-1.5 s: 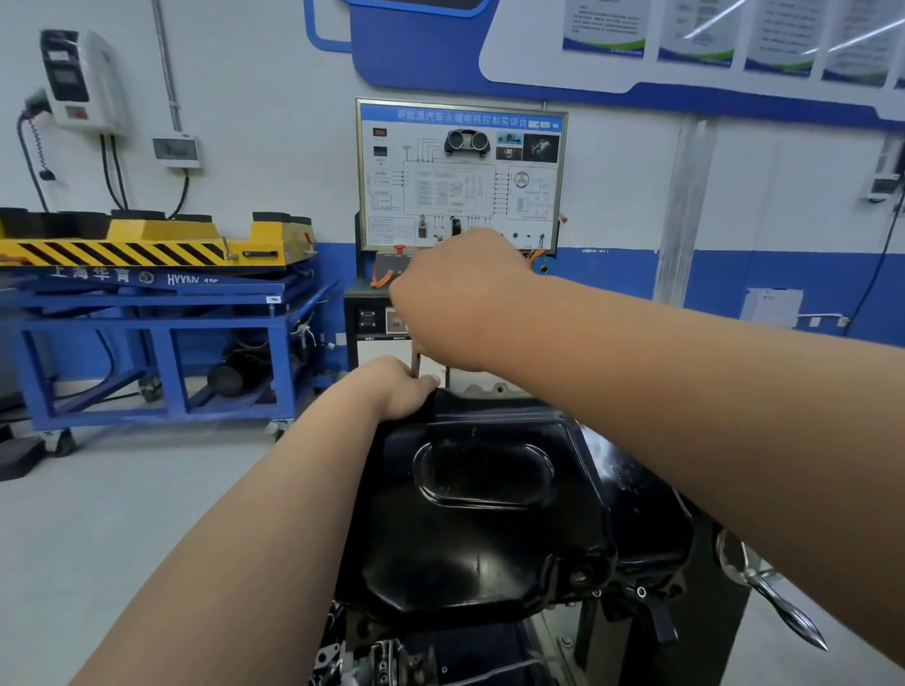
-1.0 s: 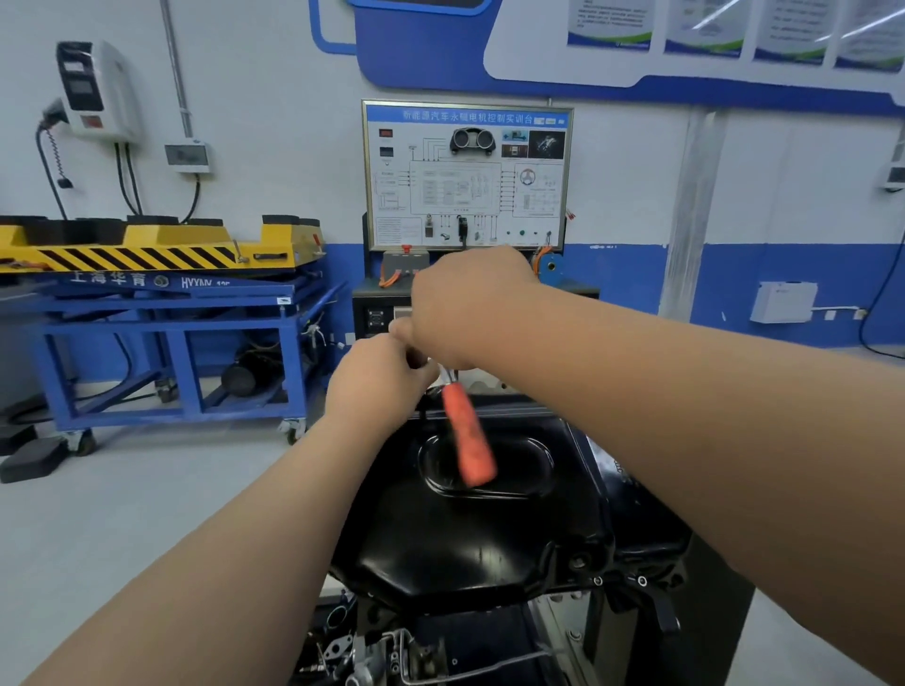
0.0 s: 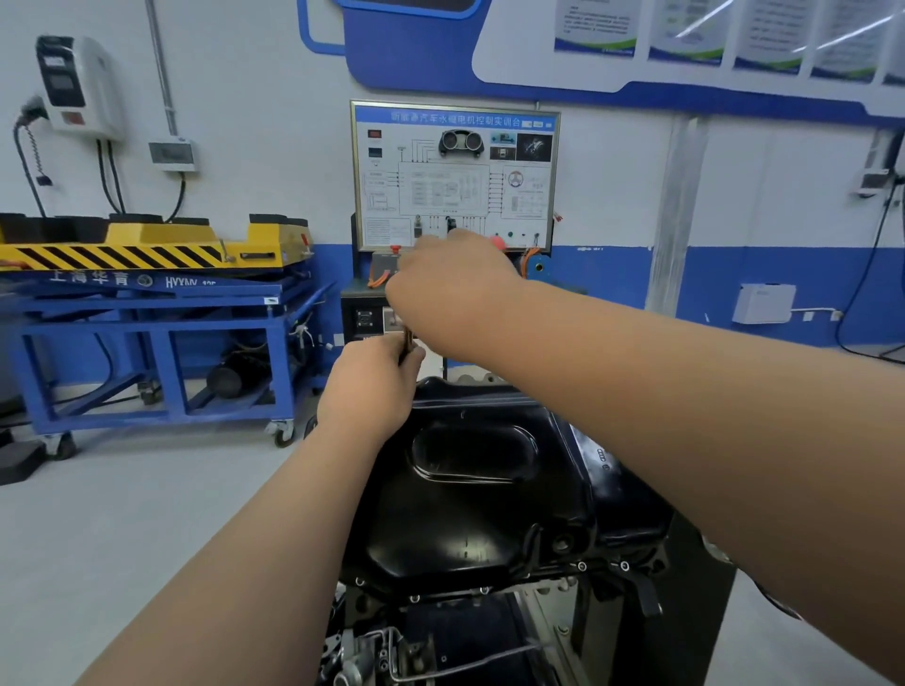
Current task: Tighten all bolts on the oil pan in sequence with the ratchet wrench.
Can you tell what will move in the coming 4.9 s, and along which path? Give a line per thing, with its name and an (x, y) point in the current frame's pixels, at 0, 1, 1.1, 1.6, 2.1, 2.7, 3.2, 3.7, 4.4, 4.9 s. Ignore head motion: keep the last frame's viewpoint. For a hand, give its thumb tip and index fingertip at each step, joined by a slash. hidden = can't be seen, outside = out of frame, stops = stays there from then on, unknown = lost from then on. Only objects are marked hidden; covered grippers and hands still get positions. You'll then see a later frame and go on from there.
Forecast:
red-handled ratchet wrench with extension: (407, 335) (406, 326) (407, 334) (404, 326) (404, 328) (400, 338) (468, 361) (450, 378) (391, 325) (397, 322)
left hand: (415, 341)/(404, 374) (410, 347)/(411, 360) (411, 341)/(411, 355) (411, 342)/(408, 368) (409, 340)/(403, 362) (401, 349)/(390, 375) (414, 350)/(408, 369) (415, 349)/(403, 364) (402, 352)/(400, 374) (413, 345)/(400, 376)
right hand: (425, 287)/(428, 297) (425, 292)/(425, 294) (424, 287)/(414, 296) (427, 284)/(421, 296) (421, 289)/(410, 297) (417, 295)/(394, 296) (414, 309)/(433, 309) (394, 317)/(436, 320) (409, 305)/(417, 308) (410, 303)/(427, 307)

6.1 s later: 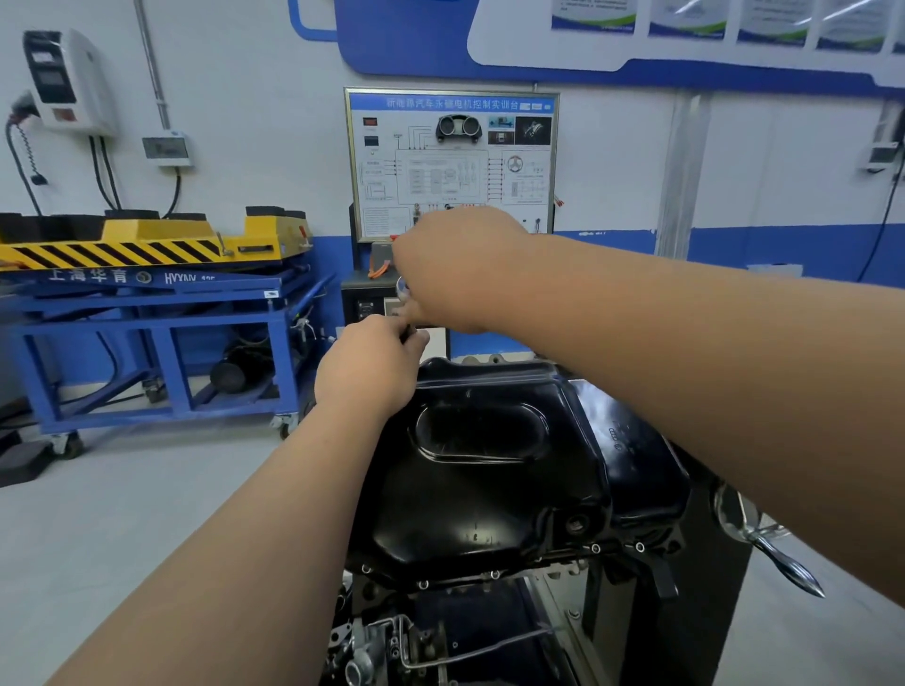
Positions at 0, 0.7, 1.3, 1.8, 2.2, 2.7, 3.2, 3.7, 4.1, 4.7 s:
red-handled ratchet wrench with extension: (404, 297) (413, 311) (426, 280) (468, 286) (481, 277) (482, 270) (494, 259) (490, 264) (484, 268) (536, 346)
left hand: (419, 325)/(411, 356) (424, 330)/(419, 354) (442, 310)/(431, 337) (454, 355)/(432, 373) (458, 354)/(436, 371) (457, 351)/(453, 365) (446, 347)/(457, 364) (456, 346)/(449, 367) (454, 343)/(451, 365) (471, 351)/(469, 365)
right hand: (417, 276)/(435, 276) (436, 263)/(433, 264) (437, 254)/(437, 252) (491, 244)/(500, 246) (508, 233)/(511, 231) (502, 230)/(513, 230) (507, 214)/(511, 219) (505, 225)/(512, 218) (500, 228)/(511, 226) (477, 259)/(506, 259)

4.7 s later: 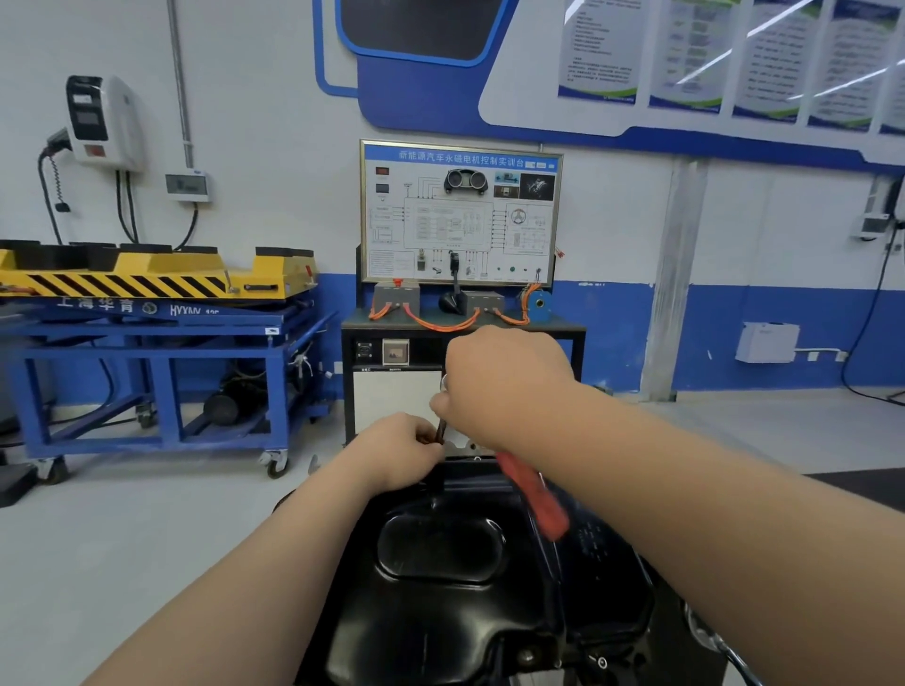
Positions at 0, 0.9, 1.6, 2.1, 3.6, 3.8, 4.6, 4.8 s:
red-handled ratchet wrench with extension: (502, 455) (470, 474) (445, 409) (482, 466) (477, 402) (488, 396) (479, 420) (430, 366)
left hand: (444, 446)/(441, 460) (449, 431)/(446, 434) (444, 428)/(438, 456) (441, 430)/(441, 445) (481, 411)/(445, 409) (469, 403)/(450, 414) (456, 409)/(462, 409) (449, 407)/(470, 410)
right hand: (448, 375)/(471, 383) (436, 406)/(492, 409) (447, 392)/(475, 398) (416, 412)/(481, 412) (451, 428)/(441, 436) (438, 421)/(438, 413) (440, 434)/(436, 454) (435, 429)/(431, 452)

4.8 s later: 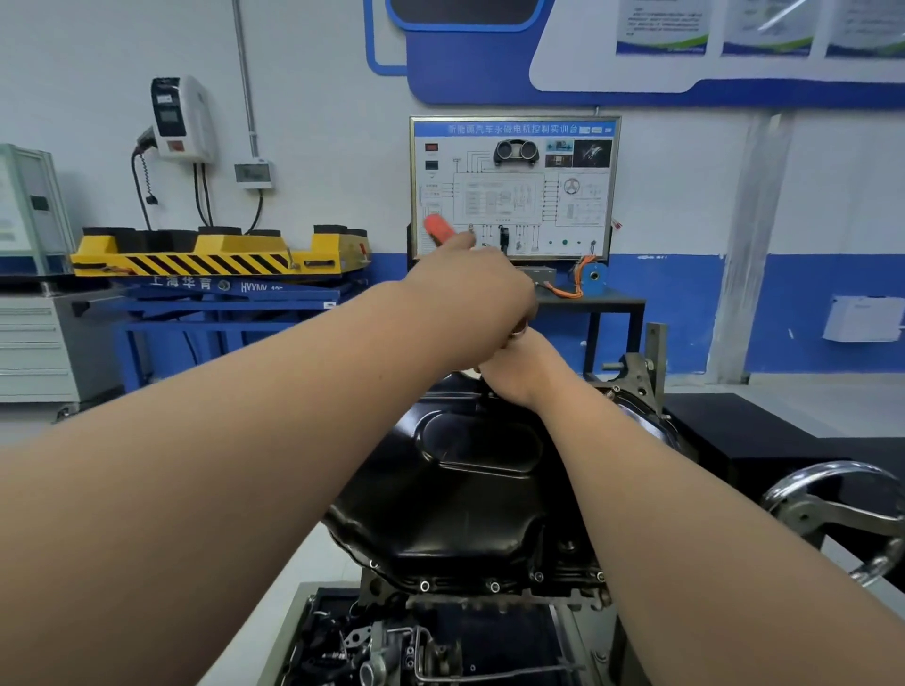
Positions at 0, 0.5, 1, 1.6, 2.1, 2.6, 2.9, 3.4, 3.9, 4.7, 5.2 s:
red-handled ratchet wrench with extension: (474, 276) (462, 262) (462, 250) (402, 284) (512, 327) (509, 400) (472, 242) (420, 255) (513, 314) (445, 281) (482, 325)
left hand: (491, 307)/(513, 315) (483, 308)/(516, 321) (473, 321)/(509, 321) (480, 322)/(494, 325) (492, 323)/(496, 328) (529, 324)/(479, 324) (491, 317)/(516, 317) (475, 322)/(511, 321) (503, 311)/(487, 311) (476, 307)/(500, 310) (474, 319)/(511, 294)

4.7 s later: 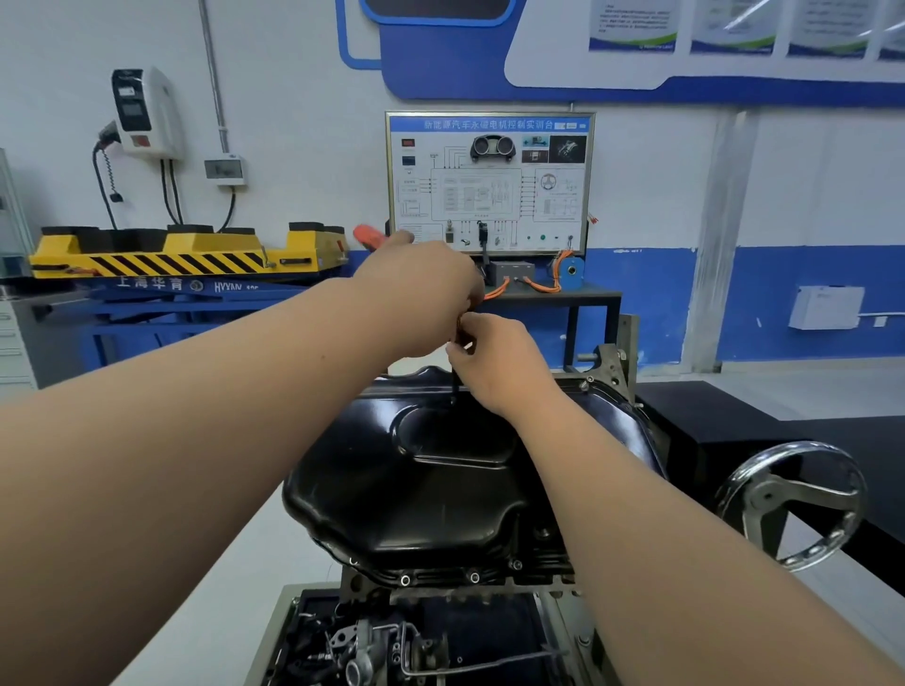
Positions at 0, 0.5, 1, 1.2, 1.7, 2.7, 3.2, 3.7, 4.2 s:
red-handled ratchet wrench with extension: (417, 276) (456, 320) (455, 319) (457, 312) (454, 320) (469, 319) (477, 393) (414, 371) (447, 381)
left hand: (448, 301)/(473, 304) (447, 314)/(483, 288) (443, 314)/(452, 311) (465, 320)/(441, 309) (446, 309)/(481, 301) (464, 318)/(464, 313) (490, 322)/(440, 323) (479, 315)/(445, 311) (489, 322)/(443, 317)

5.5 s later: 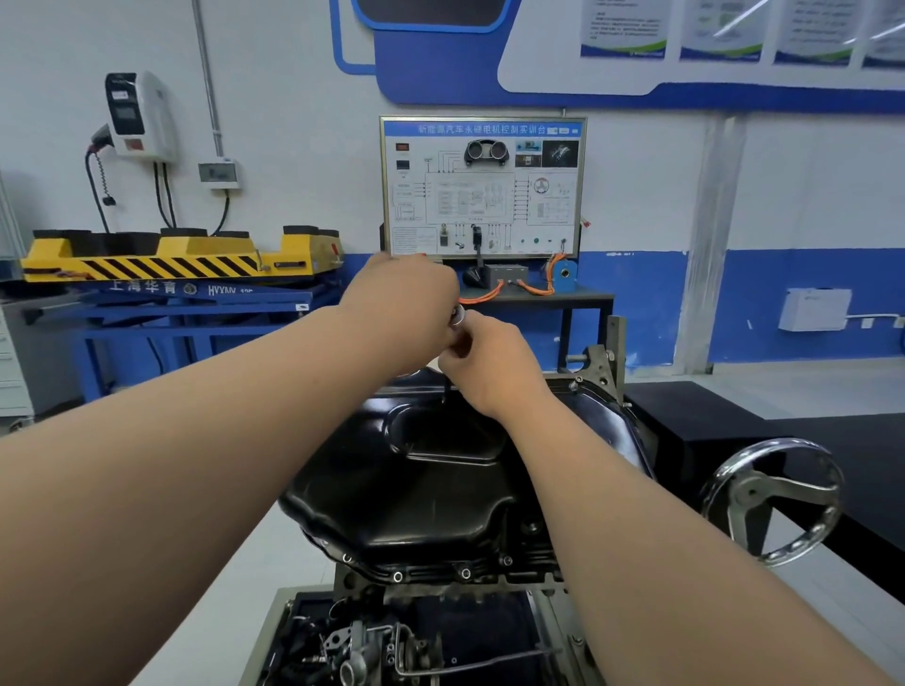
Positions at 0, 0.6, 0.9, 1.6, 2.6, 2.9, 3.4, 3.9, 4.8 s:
red-handled ratchet wrench with extension: (457, 317) (427, 381) (419, 281) (457, 320) (412, 263) (450, 319) (448, 396) (457, 325) (380, 286)
left hand: (449, 311)/(431, 315) (470, 319)/(427, 320) (448, 306)/(459, 301) (465, 323)/(431, 321) (429, 320)/(473, 311) (444, 319)/(434, 315) (469, 333)/(414, 333) (460, 331)/(439, 318) (454, 317)/(479, 307)
right hand: (444, 349)/(450, 349) (453, 346)/(451, 352) (446, 344)/(442, 351) (454, 348)/(452, 358) (436, 349)/(436, 351) (435, 346)/(448, 359) (458, 353)/(458, 366) (449, 352)/(453, 365) (441, 351)/(444, 355)

